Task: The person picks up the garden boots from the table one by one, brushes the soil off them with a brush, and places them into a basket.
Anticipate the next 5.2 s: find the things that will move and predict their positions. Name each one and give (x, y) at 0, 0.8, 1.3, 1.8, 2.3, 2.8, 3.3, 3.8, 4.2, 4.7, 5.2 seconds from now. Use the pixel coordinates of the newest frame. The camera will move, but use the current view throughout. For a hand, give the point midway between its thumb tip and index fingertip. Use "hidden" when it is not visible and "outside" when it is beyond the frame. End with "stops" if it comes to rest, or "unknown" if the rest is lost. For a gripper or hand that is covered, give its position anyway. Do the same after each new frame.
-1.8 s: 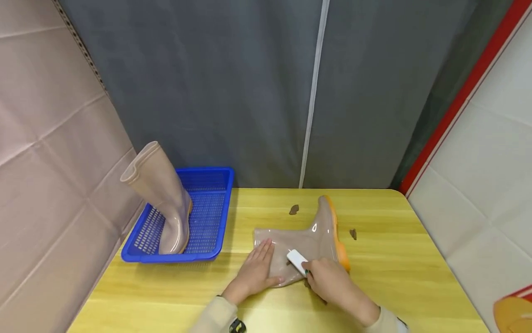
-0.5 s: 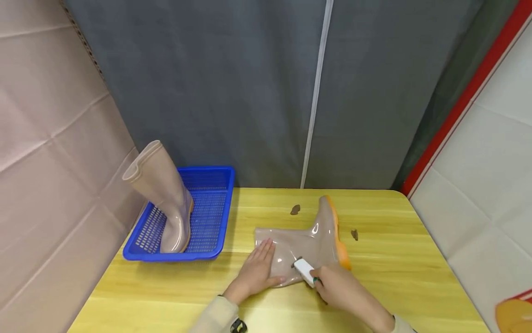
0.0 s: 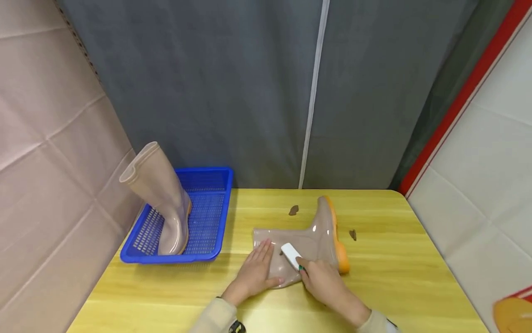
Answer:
white brush with green handle: (295, 261) (288, 239) (289, 251) (287, 233) (287, 252) (289, 255) (290, 258) (309, 274) (312, 277) (322, 289) (315, 281)
right hand: (299, 267) (290, 245) (292, 258) (288, 236) (290, 261) unknown

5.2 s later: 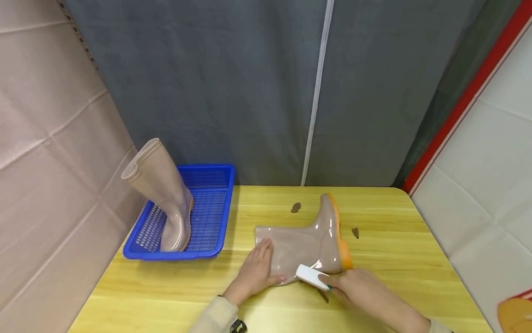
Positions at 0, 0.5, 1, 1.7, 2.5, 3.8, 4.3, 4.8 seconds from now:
beige rubber boot with orange sole: (308, 245) (308, 246) (309, 244) (309, 245) (324, 226) (345, 216) (318, 209) (315, 216)
white brush with green handle: (318, 279) (334, 284) (340, 262) (345, 258) (358, 249) (373, 251) (363, 244) (360, 250)
left hand: (278, 262) (278, 262) (283, 266) (292, 271) (311, 241) (336, 216) (312, 207) (315, 214)
right hand: (324, 288) (346, 293) (355, 276) (360, 270) (372, 264) (384, 266) (374, 259) (372, 264)

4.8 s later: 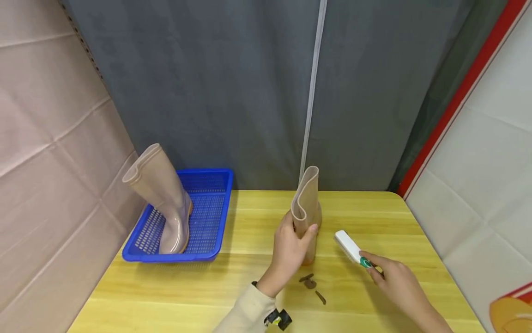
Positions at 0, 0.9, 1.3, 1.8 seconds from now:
white brush with green handle: (354, 251) (354, 252) (355, 252) (365, 244)
left hand: (309, 215) (311, 211) (302, 207) (294, 191)
right hand: (366, 265) (365, 265) (366, 266) (375, 258)

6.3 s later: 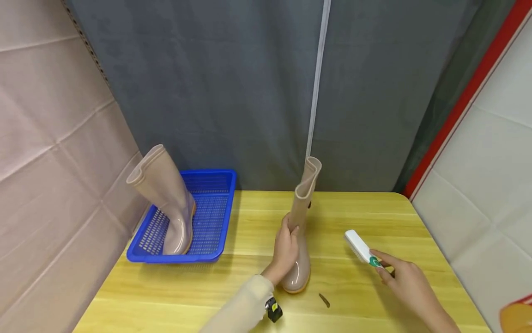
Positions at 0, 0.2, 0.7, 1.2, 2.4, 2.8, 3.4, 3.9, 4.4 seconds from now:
beige rubber boot with orange sole: (299, 227) (300, 227) (299, 228) (298, 229) (289, 227) (296, 230) (320, 231) (313, 234) (314, 237)
white brush with green handle: (363, 251) (361, 251) (358, 251) (353, 249) (316, 220) (325, 219) (332, 218) (341, 237) (344, 245)
left hand: (296, 218) (296, 222) (299, 233) (302, 201) (280, 201) (297, 203) (306, 203) (288, 215) (287, 225)
right hand: (375, 263) (374, 263) (371, 263) (365, 261) (322, 232) (331, 230) (338, 230) (347, 248) (350, 257)

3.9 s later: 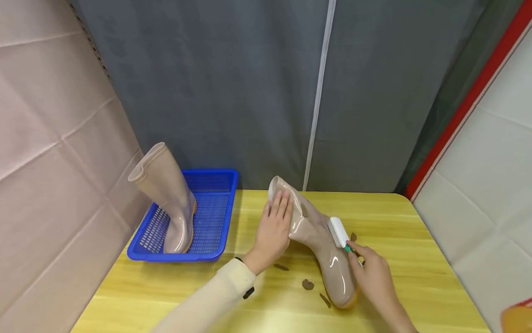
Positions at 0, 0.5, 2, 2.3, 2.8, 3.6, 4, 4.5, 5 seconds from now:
beige rubber boot with orange sole: (314, 234) (316, 237) (299, 249) stops
white brush with green handle: (343, 238) (345, 245) (317, 245) (294, 248) (293, 251) (286, 243) (301, 249) (290, 247) (296, 248)
left hand: (289, 215) (288, 225) (275, 257) (273, 253) stops
right hand: (349, 248) (351, 257) (319, 254) (298, 255) (299, 260) (290, 249) (305, 254) (296, 252) (307, 256)

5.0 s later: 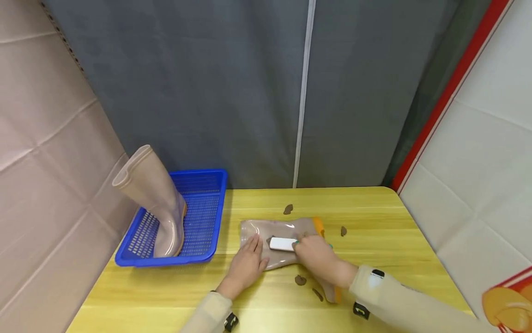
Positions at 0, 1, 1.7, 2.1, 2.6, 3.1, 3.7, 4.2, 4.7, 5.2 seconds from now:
white brush with green handle: (288, 245) (274, 245) (273, 242) (280, 245) (288, 238) (286, 240) (298, 238) (296, 247) (294, 257) (290, 239)
right hand: (299, 252) (278, 262) (274, 258) (283, 255) (295, 244) (300, 248) (311, 243) unknown

